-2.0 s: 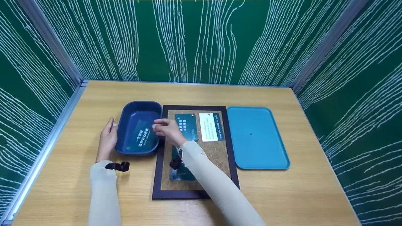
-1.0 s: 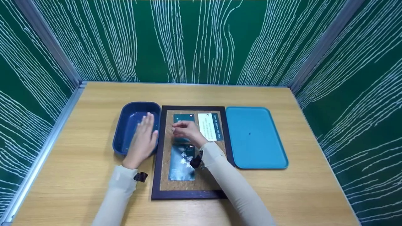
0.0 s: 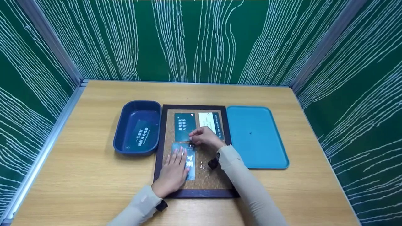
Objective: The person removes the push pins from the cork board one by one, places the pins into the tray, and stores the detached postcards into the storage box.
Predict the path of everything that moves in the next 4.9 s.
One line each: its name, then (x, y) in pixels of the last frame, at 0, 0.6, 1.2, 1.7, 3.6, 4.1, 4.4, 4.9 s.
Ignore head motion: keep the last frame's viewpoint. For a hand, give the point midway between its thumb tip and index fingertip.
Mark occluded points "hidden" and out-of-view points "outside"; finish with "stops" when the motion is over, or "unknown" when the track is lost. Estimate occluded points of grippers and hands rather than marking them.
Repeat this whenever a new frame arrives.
right hand: (198, 136) (200, 141) (200, 143) stops

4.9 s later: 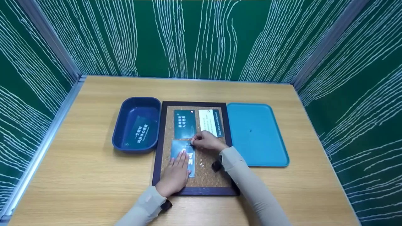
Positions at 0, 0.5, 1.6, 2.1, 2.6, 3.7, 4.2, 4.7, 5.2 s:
small metal push pin: (192, 143) (192, 142) (205, 133) (215, 130) (229, 129) (251, 130) (253, 132) stops
right hand: (200, 142) (201, 141) (214, 131) (225, 129) (238, 129) (260, 130) (263, 131) stops

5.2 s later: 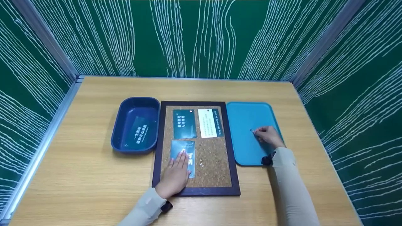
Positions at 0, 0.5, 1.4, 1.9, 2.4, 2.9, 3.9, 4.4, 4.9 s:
right hand: (263, 132) (263, 131) (256, 123) (245, 123) (231, 127) (219, 134) (207, 142) stops

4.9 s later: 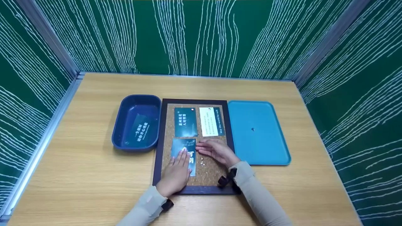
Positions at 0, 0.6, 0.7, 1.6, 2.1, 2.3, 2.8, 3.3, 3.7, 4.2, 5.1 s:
left hand: (199, 160) (199, 160) (199, 160) (199, 159) (199, 160) (198, 160) (199, 160) (199, 153) (189, 135) (160, 116) (116, 112)
right hand: (209, 140) (208, 141) (208, 141) (203, 142) (202, 144) stops

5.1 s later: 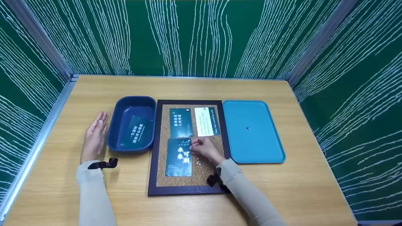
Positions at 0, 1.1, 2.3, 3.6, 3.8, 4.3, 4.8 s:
teal postcard with four large white Chinese characters: (179, 156) (179, 157) (179, 156) (159, 127) (155, 125) (144, 123) (135, 127)
left hand: (111, 114) (119, 122) stops
right hand: (199, 146) (199, 146) (198, 143) (181, 116) (177, 114) (166, 113) (156, 116)

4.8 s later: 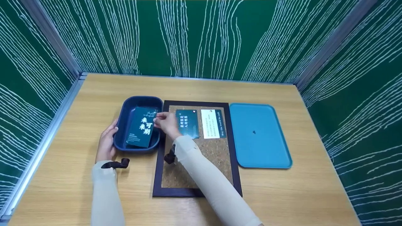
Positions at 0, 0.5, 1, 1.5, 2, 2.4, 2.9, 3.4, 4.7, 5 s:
right hand: (163, 117) (160, 119) (160, 120) (161, 119) (160, 119) (162, 117) (167, 114) (182, 109) (222, 107) (226, 109)

